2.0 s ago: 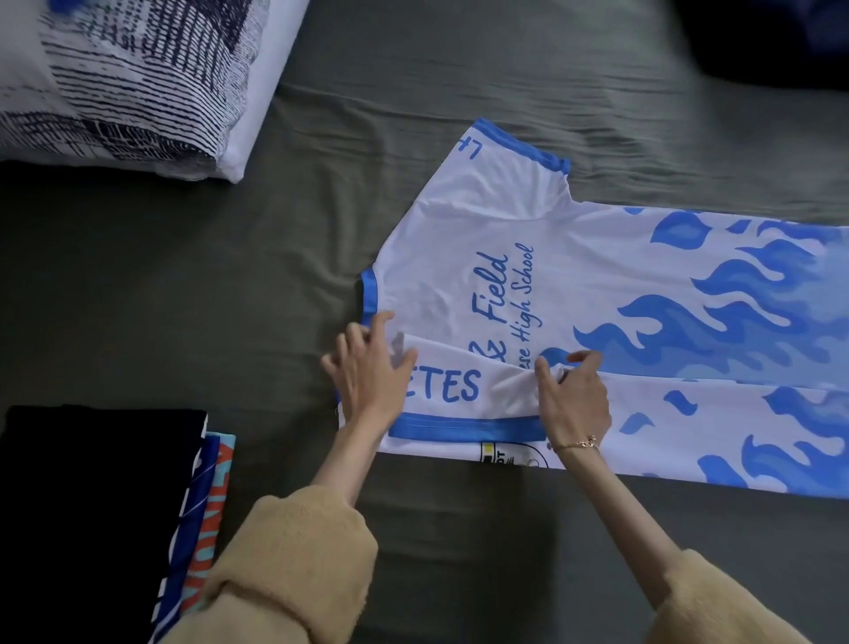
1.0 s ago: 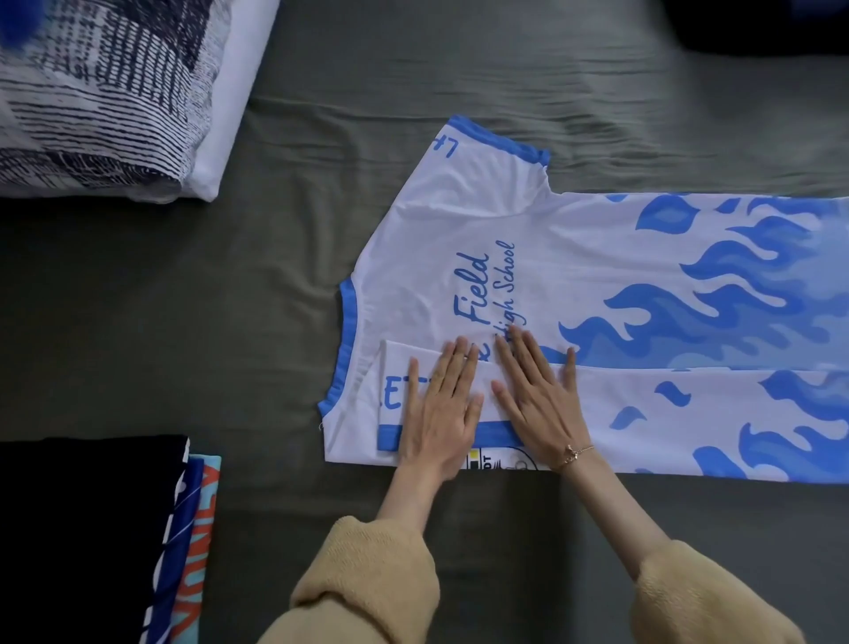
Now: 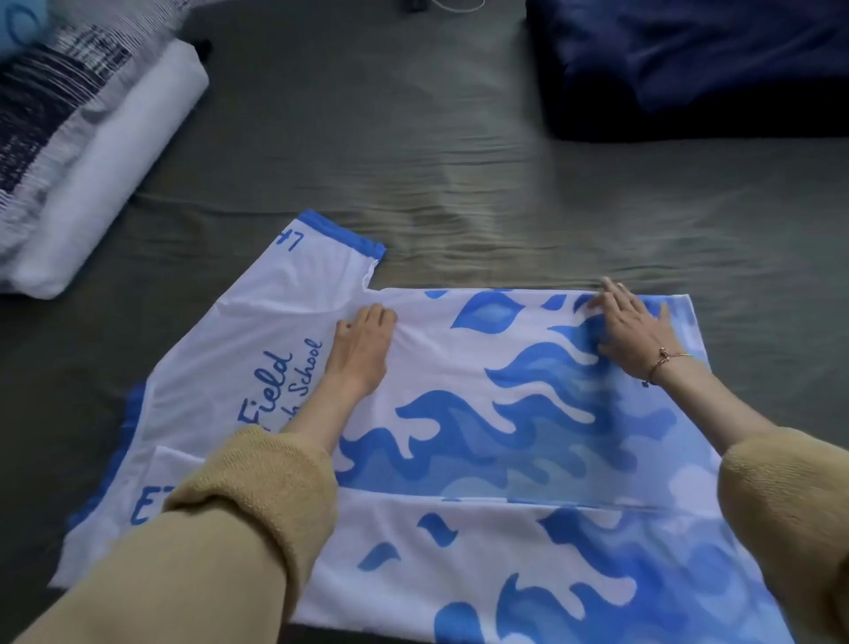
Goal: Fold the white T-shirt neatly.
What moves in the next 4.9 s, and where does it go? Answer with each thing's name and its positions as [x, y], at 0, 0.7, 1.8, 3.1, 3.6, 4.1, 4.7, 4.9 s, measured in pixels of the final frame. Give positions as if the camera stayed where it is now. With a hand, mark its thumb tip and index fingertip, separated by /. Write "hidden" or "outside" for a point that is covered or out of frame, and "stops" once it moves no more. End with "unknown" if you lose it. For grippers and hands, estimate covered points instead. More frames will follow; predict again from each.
white T-shirt with blue flames: [424, 458] [442, 458] [435, 482] [439, 489] [439, 489] [439, 489] [395, 482] [385, 482]
left hand: [375, 335]/[393, 305] [369, 323]/[376, 280] [335, 473]/[346, 440] [429, 432]/[411, 383] [430, 429]/[410, 381] [257, 386]/[267, 374] [177, 376]/[198, 393] [170, 341]/[198, 396]
right hand: [606, 337]/[595, 302] [615, 343]/[634, 327] [706, 522]/[691, 497] [583, 445]/[589, 399] [579, 441]/[600, 388] [397, 362]/[415, 347] [265, 325]/[278, 332] [158, 455]/[162, 463]

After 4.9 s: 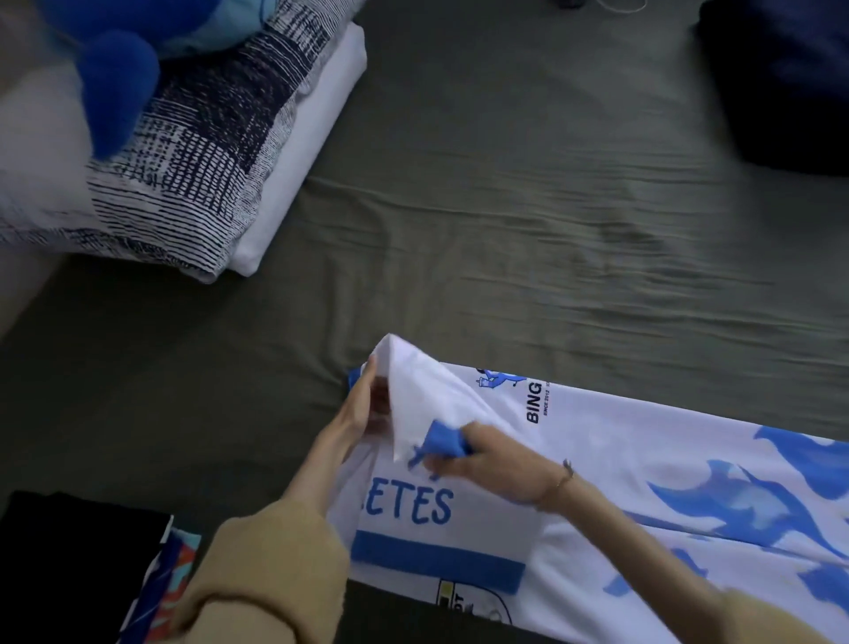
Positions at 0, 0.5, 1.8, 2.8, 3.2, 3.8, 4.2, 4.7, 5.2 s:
white T-shirt with blue flames: [604, 511] [586, 516] [594, 519] [598, 518] [606, 526] [622, 524] [622, 524] [636, 528] [647, 533]
left hand: [394, 341]/[401, 395] [382, 391]/[391, 376] [426, 419]/[389, 368] [391, 421]/[376, 425] [392, 425]/[369, 413] [460, 458]/[455, 404] [644, 483]/[635, 429] [779, 538]/[761, 473] [698, 508]/[686, 473]
right hand: [424, 461]/[422, 468] [452, 555]/[441, 543] [503, 473]/[522, 444] [543, 426]/[551, 470] [538, 437]/[553, 477] [567, 458]/[566, 460] [798, 523]/[803, 505] outside outside

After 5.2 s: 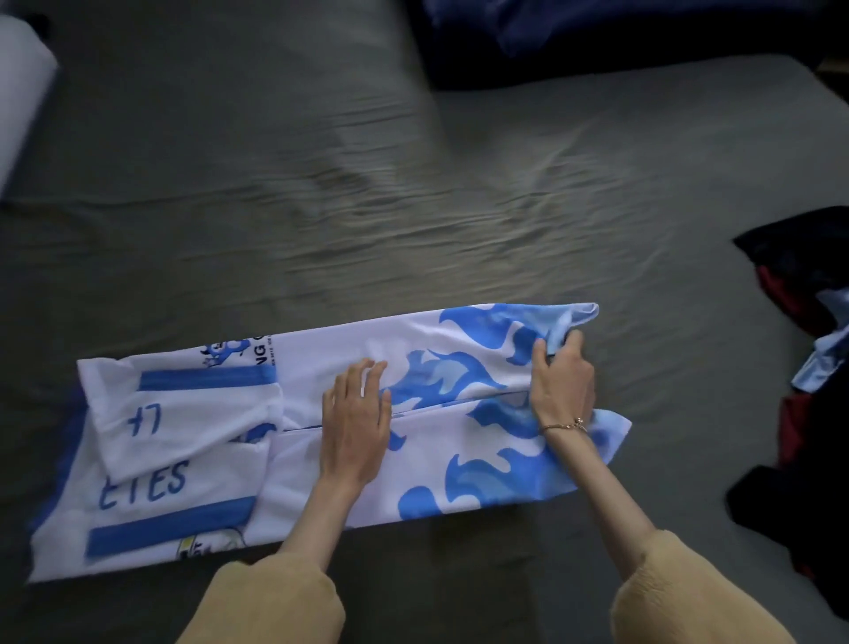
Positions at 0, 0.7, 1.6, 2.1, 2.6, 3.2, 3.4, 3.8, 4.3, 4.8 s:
white T-shirt with blue flames: [332, 425] [233, 450] [190, 455] [190, 455] [201, 452] [90, 473] [88, 473] [76, 474] [97, 471] outside
left hand: [385, 390]/[383, 366] [113, 417]/[154, 417] [107, 419]/[80, 384] [165, 427]/[147, 378] [191, 434]/[210, 421] [62, 448]/[89, 436] [37, 446]/[60, 452] [59, 454]/[61, 465] [83, 429]/[94, 433] outside
right hand: [547, 336]/[560, 343] [167, 411]/[185, 379] [158, 427]/[190, 371] [197, 413]/[235, 349] [303, 406]/[334, 405] [84, 439]/[121, 398] [50, 457]/[88, 412] [93, 433]/[100, 404] [149, 410]/[168, 411] [31, 393]/outside

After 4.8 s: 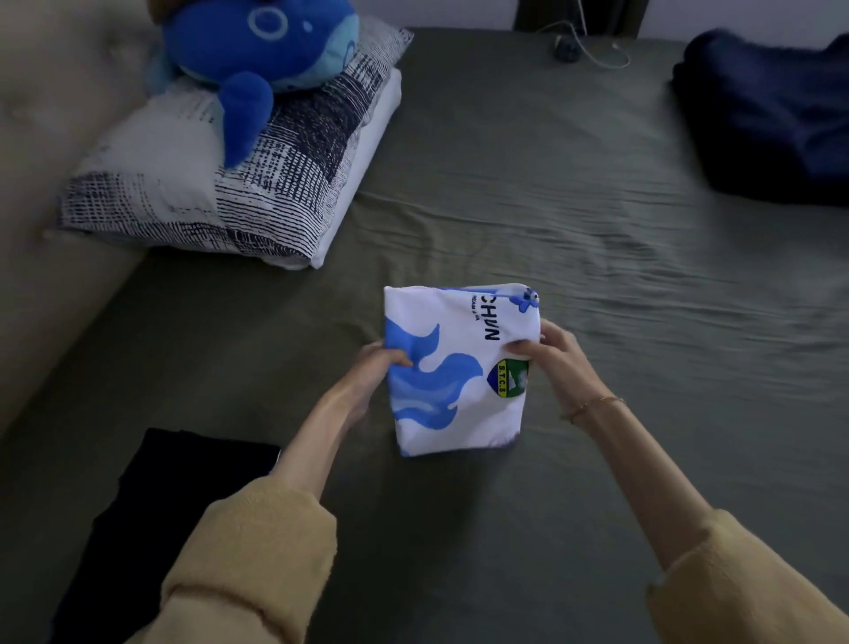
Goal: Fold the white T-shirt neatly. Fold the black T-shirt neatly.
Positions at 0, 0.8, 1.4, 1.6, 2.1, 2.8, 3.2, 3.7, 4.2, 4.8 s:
white T-shirt with blue flames: [458, 368] [470, 533] [436, 577] [344, 587] [84, 581] [138, 578] [121, 589] [90, 629] [90, 629] hidden
left hand: [415, 364]/[423, 353] [436, 531]/[387, 518] [372, 549]/[345, 517] [272, 553]/[243, 516] [7, 575]/outside [79, 592]/[76, 587] [70, 574]/[37, 559] [156, 406]/[165, 379] outside unknown
right hand: [509, 352]/[498, 330] [508, 561]/[532, 523] [464, 556]/[443, 515] [378, 561]/[378, 510] [156, 561]/[168, 516] [192, 565]/[232, 523] [220, 536]/[276, 510] [289, 384]/[312, 384] outside unknown

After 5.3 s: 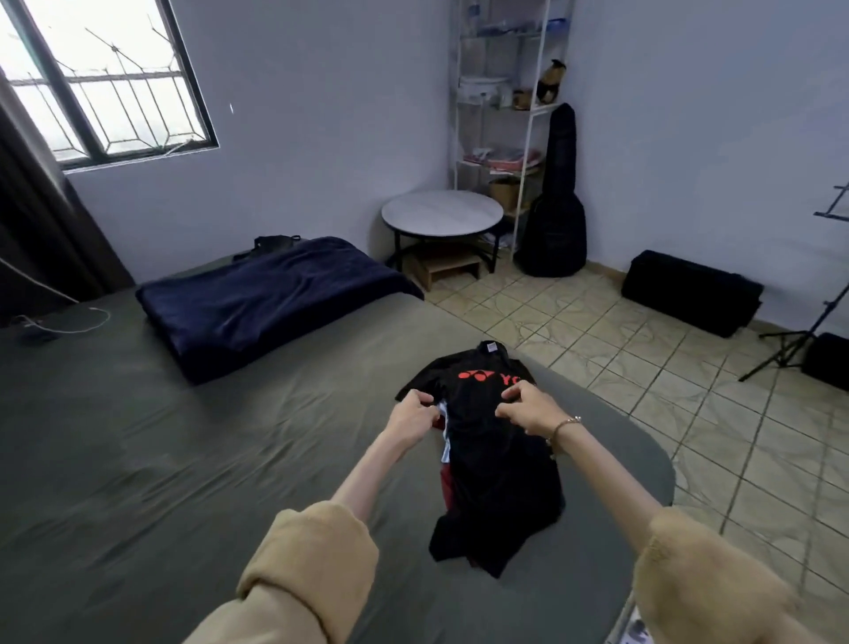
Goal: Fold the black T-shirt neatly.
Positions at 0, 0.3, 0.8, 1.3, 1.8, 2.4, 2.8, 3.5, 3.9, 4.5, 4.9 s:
black Yonex T-shirt: [494, 458] [494, 458] [494, 458] [498, 439] [499, 411] [341, 454] [185, 522] [234, 489] [240, 532] [188, 512] [153, 521]
left hand: [437, 411]/[433, 403] [474, 400]/[468, 396] [486, 406]/[453, 385] [458, 403]/[459, 408] [447, 366]/[444, 375] [280, 374]/[285, 378] [171, 404]/[183, 382] [152, 419]/[159, 407] [175, 418]/[157, 458] outside [65, 525]/[35, 541]
right hand: [493, 408]/[500, 397] [520, 398]/[523, 390] [509, 421]/[527, 385] [531, 418]/[532, 416] [526, 353]/[531, 364] [379, 399]/[370, 389] [211, 482]/[232, 452] [225, 374]/[231, 402] [262, 420]/[258, 390] [253, 343]/[251, 333] [244, 400]/[254, 415]

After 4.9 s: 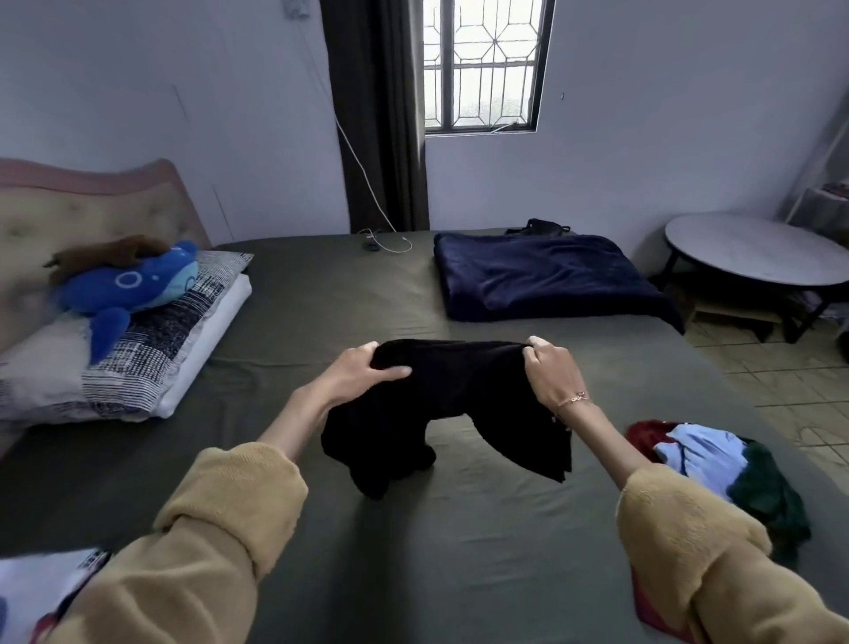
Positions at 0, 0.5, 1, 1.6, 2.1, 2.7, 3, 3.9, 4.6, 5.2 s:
black Yonex T-shirt: [444, 396] [429, 405] [404, 454] [414, 554] [410, 536] [417, 444] [418, 458] [376, 407] [397, 370] [355, 418]
left hand: [405, 369]/[386, 369] [306, 327]/[303, 321] [317, 469]/[326, 448] [308, 637]/[318, 616] [322, 486]/[317, 485] [361, 465]/[347, 458] [354, 507]/[359, 487] [431, 406]/[428, 401] [284, 347]/[291, 341] [264, 377]/[264, 370]
right hand: [526, 347]/[529, 362] [541, 336]/[533, 311] [524, 426]/[508, 421] [526, 602]/[534, 590] [491, 484]/[493, 480] [478, 473]/[495, 453] [489, 514]/[518, 501] [429, 373]/[460, 364] [449, 259]/[451, 261] [459, 274]/[483, 276]

